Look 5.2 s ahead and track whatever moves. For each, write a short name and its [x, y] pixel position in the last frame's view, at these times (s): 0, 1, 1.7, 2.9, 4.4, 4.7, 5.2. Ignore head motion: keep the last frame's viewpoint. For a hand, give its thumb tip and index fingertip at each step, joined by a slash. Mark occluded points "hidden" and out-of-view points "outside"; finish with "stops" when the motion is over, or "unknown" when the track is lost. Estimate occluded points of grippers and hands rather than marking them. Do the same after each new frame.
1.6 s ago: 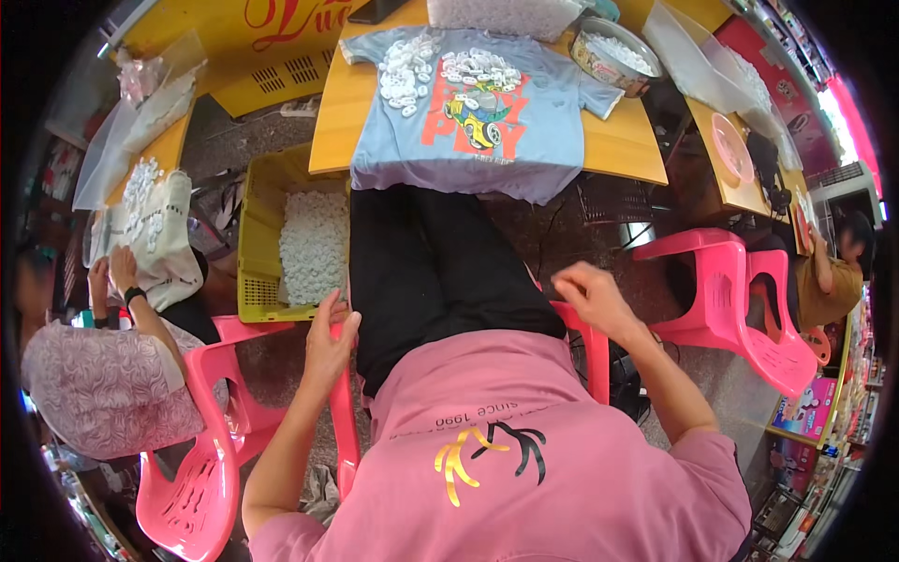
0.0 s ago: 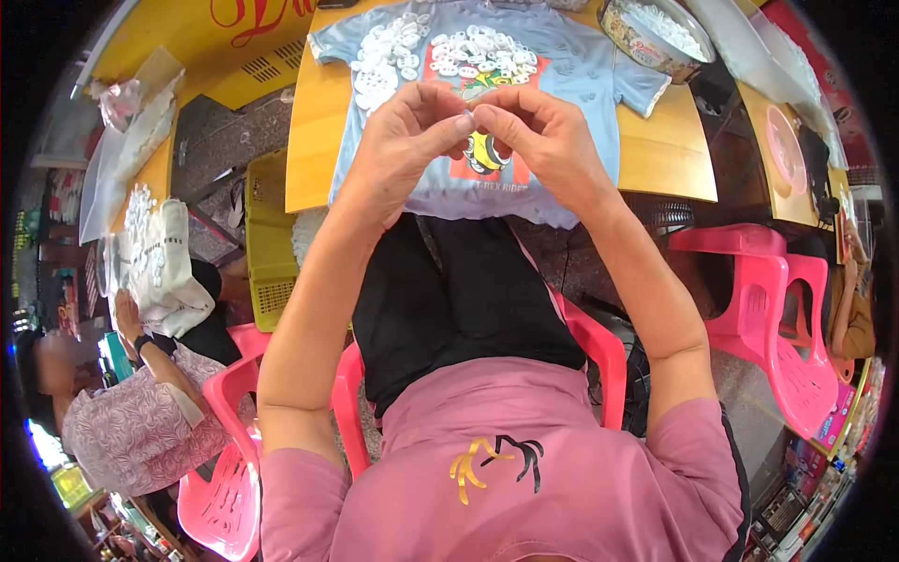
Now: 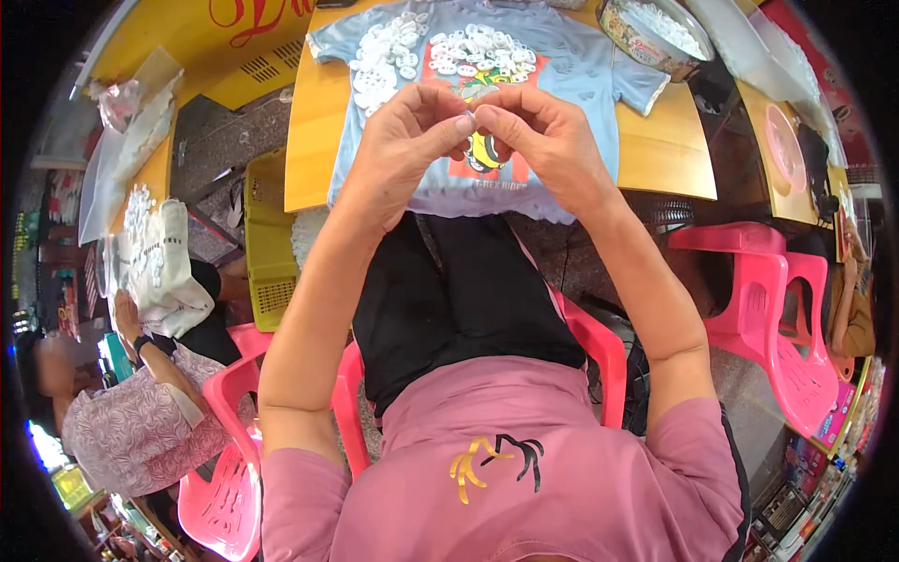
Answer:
small white plastic insert: [469, 114] [535, 181] [564, 155] [541, 146] [547, 137] stops
left hand: [473, 115]/[468, 110] [533, 194]/[533, 181] [565, 157]/[564, 161] [539, 146]/[538, 147] [545, 135]/[544, 140] [544, 135]/[543, 139] [551, 138]/[546, 138]
right hand: [485, 117]/[476, 111] [552, 183]/[548, 165] [580, 162]/[579, 146] [593, 117]/[592, 109] [576, 128]/[564, 124] [572, 130]/[562, 130] [568, 132]/[560, 130]

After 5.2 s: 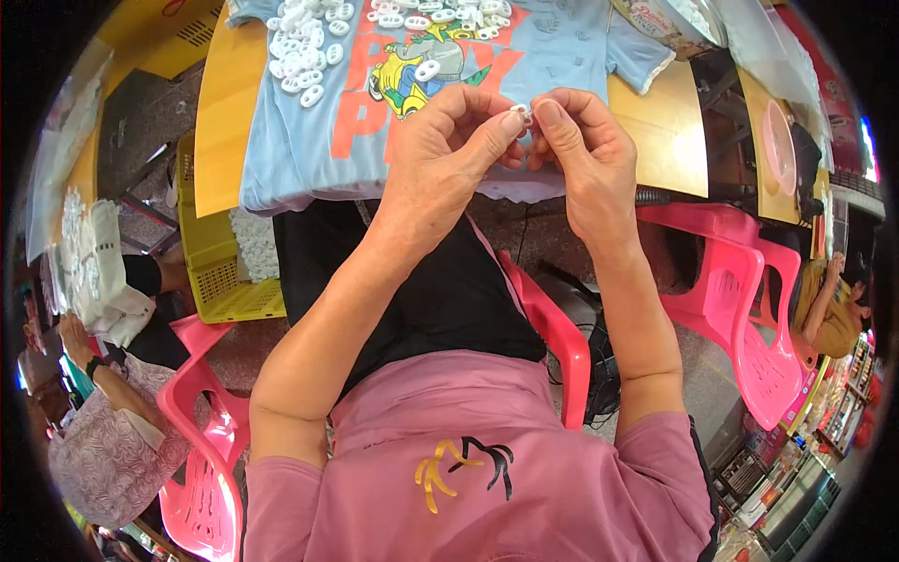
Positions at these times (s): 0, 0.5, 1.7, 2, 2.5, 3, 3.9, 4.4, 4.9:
small white plastic insert: [520, 112] [518, 118] [536, 154] [515, 137] [516, 157] [453, 117] [430, 97] [450, 110] [460, 115]
white oval two-hole plastic shell: [427, 70] [427, 70] [427, 70] [427, 70] [427, 70] [427, 70] [472, 85] [486, 106] [490, 108]
left hand: [523, 118]/[516, 115] [523, 122]/[517, 122] [535, 163]/[525, 156] [513, 138]/[509, 142] [521, 170]/[508, 166] [451, 126]/[450, 123] [422, 99]/[432, 107] [447, 112]/[451, 118] [458, 121]/[456, 119]
right hand: [546, 109]/[534, 104] [535, 119]/[540, 115] [548, 153]/[567, 150] [539, 140]/[551, 133] [535, 158]/[545, 156] [494, 109]/[491, 102] [499, 82]/[471, 67] [515, 104]/[485, 81] [519, 114]/[487, 80]

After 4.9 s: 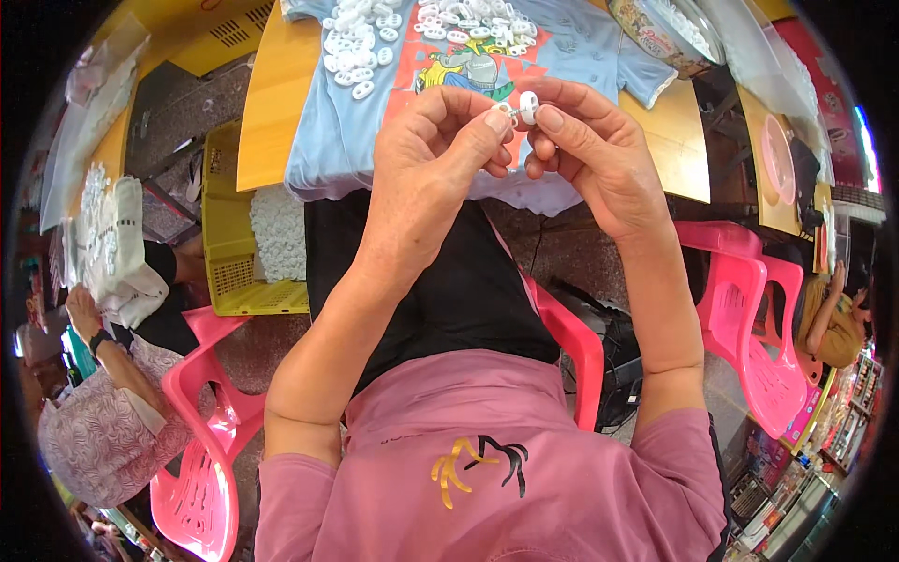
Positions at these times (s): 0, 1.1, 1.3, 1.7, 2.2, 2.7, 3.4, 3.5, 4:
white oval two-hole plastic shell: [528, 107] [529, 88] [527, 93] [526, 95] [522, 105] [522, 107] [511, 117] [506, 130] [495, 137]
left hand: [503, 115]/[498, 115] [507, 112]/[501, 116] [502, 105]/[498, 112] [498, 108]/[493, 116] [503, 115]/[493, 119] [509, 114]/[507, 122] [493, 120]/[511, 108] [490, 123]/[528, 114] [498, 149]/[535, 154]
right hand: [551, 113]/[524, 86] [555, 95]/[536, 87] [553, 101]/[532, 92] [546, 106]/[533, 89] [537, 120]/[532, 94] [534, 127]/[531, 99] [540, 121]/[523, 72] [535, 134]/[516, 72] [519, 156]/[515, 69]

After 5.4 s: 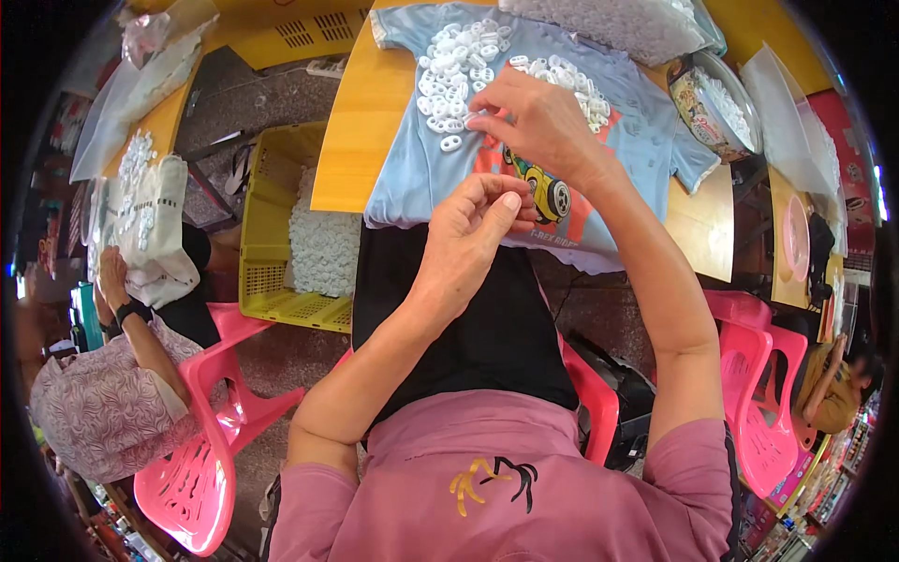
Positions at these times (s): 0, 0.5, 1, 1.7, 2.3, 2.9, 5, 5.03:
white oval two-hole plastic shell: [471, 119] [503, 141] [306, 232] hidden hidden hidden hidden hidden
small white plastic insert: hidden hidden hidden hidden [549, 138] [568, 178] [585, 217] [584, 217]
left hand: [516, 193]/[525, 187] [482, 160]/[487, 147] [302, 237]/[302, 226] [335, 261]/[333, 244] [508, 169]/[514, 159] [561, 185]/[555, 183] [584, 217]/[581, 212] [583, 217]/[581, 212]
right hand: [480, 122]/[486, 108] [523, 139]/[513, 135] [546, 153]/[544, 146] [513, 81]/[516, 78] [563, 130]/[544, 124] [580, 193]/[570, 174] [632, 161]/[637, 158] [631, 159]/[637, 156]

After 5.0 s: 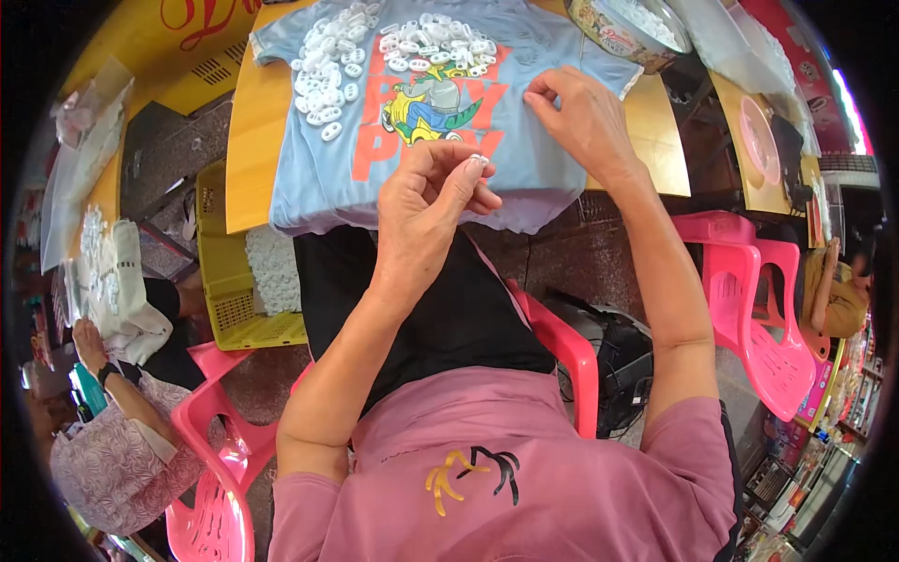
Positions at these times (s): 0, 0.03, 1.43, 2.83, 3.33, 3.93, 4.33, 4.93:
small white plastic insert: [479, 162] [478, 162] [473, 166] [488, 182] [480, 176] [499, 204] [491, 205] [479, 207]
left hand: [475, 161]/[476, 158] [475, 162]/[476, 158] [475, 170]/[471, 170] [486, 188]/[490, 187] [483, 180]/[482, 186] [490, 211]/[482, 215] [504, 224]/[496, 224] [475, 214]/[474, 217]
right hand: [535, 93]/[543, 88] [534, 91]/[542, 87] [498, 148]/[484, 148] [513, 173]/[514, 164] [500, 178]/[503, 172] [507, 205]/[520, 194] [518, 213]/[531, 214] [492, 203]/[508, 205]

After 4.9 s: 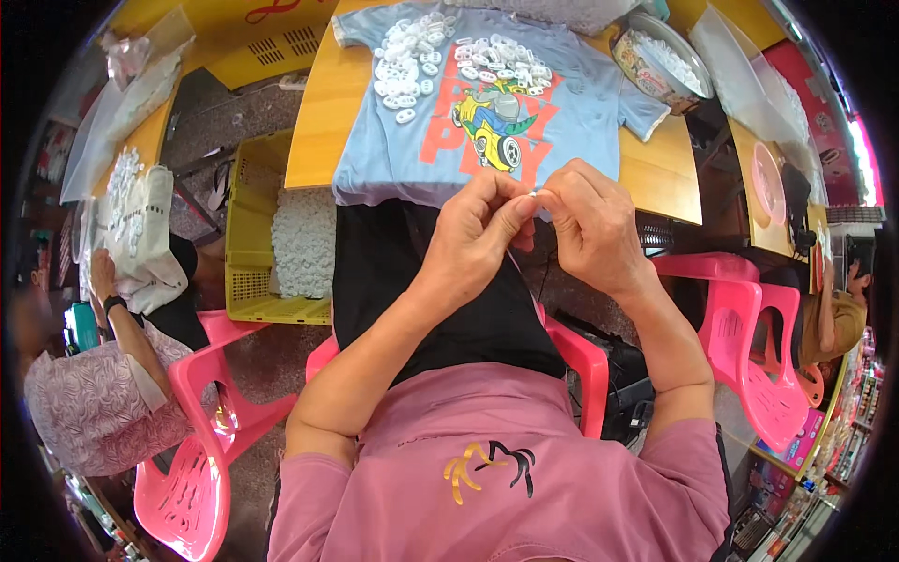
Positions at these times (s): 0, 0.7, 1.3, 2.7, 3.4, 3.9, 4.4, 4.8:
small white plastic insert: [534, 195] [473, 164] [476, 145] [519, 147] [517, 148] hidden hidden hidden
white oval two-hole plastic shell: hidden hidden [511, 97] [535, 139] [526, 148] [525, 157] [513, 180] [514, 193]
left hand: [530, 200]/[527, 205] [471, 165]/[472, 174] [473, 149]/[474, 155] [517, 150]/[512, 157] [516, 157]/[512, 166] [508, 166]/[505, 144] [492, 184]/[564, 171] [513, 213]/[564, 210]
right hand: [545, 193]/[558, 196] [497, 69]/[502, 66] [522, 93]/[517, 92] [556, 140]/[547, 127] [539, 164]/[536, 142] [548, 165]/[543, 128] [541, 188]/[554, 113] [535, 211]/[549, 126]

